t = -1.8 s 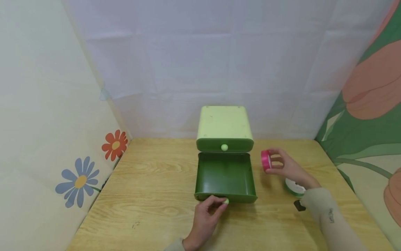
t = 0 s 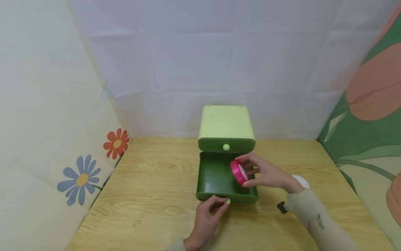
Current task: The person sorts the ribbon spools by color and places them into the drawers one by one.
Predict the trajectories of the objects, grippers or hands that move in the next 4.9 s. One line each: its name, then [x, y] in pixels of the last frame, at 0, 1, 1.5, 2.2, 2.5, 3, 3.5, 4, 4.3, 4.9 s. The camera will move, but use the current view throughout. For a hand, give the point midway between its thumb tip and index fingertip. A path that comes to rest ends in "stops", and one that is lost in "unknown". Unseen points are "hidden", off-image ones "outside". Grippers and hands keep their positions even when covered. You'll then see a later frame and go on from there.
pink ribbon spool: [239, 173] [233, 181] stops
green drawer with round knob: [227, 195] [227, 195] [227, 195] [227, 195] [228, 192] [228, 187] [227, 180] [227, 176] [228, 174] [227, 167]
left hand: [223, 203] [223, 202] [223, 202] [223, 202] [223, 201] [223, 195] [223, 187] [223, 182] [223, 179] [222, 172]
right hand: [232, 172] [232, 172] [232, 170] [239, 129] [234, 125] stops

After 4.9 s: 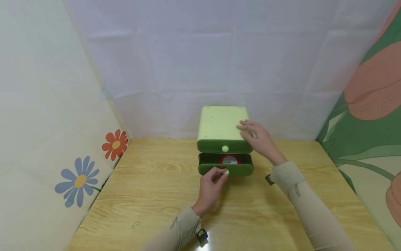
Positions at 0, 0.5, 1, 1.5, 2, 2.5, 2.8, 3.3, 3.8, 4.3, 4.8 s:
green drawer with round knob: [226, 168] [226, 165] [225, 162] stops
left hand: [221, 173] [221, 169] [220, 165] [220, 163] [220, 162] [220, 162] [220, 162] [219, 162] [217, 174] stops

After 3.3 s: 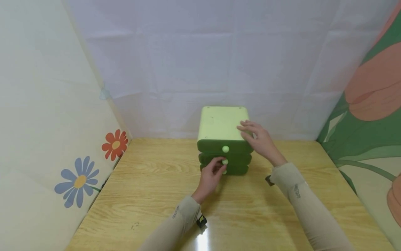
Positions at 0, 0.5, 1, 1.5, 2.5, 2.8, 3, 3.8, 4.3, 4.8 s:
left hand: [219, 163] [217, 175] [219, 174] [219, 173] [219, 173] [219, 174] [219, 175] [219, 178] [219, 180] [219, 184]

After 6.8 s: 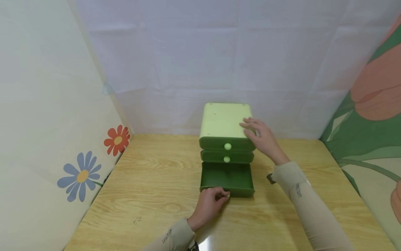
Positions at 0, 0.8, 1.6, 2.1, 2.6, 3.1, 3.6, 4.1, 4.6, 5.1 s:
green ribbon spool: hidden [297, 185] [297, 185] [297, 185] [297, 184] [293, 178] [278, 174] [259, 174] [246, 177] [241, 178]
right hand: [235, 127] [258, 125] [289, 167] [289, 183] [287, 182] [283, 176] [268, 172] [250, 173] [237, 176] [232, 177]

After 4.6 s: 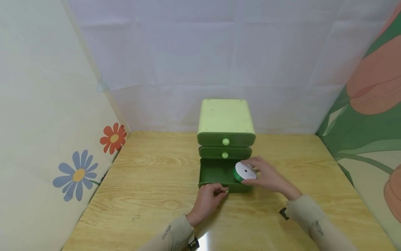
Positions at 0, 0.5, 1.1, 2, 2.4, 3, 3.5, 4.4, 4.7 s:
green ribbon spool: [244, 172] [240, 173] [237, 172] [232, 175] stops
left hand: [221, 191] [221, 191] [221, 192] [221, 192] [221, 192] [221, 192] [221, 192] [219, 185] [219, 181]
right hand: [235, 172] [230, 173] [228, 173] [230, 173] [230, 165] [236, 130] [234, 120] unknown

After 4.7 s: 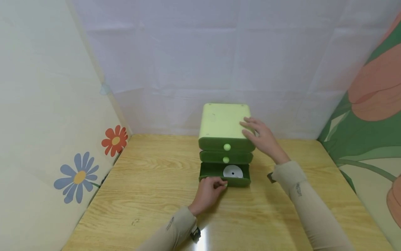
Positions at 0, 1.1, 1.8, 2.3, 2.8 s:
green drawer with round knob: [226, 179] [226, 172] [227, 169] stops
left hand: [220, 185] [220, 176] [220, 172] stops

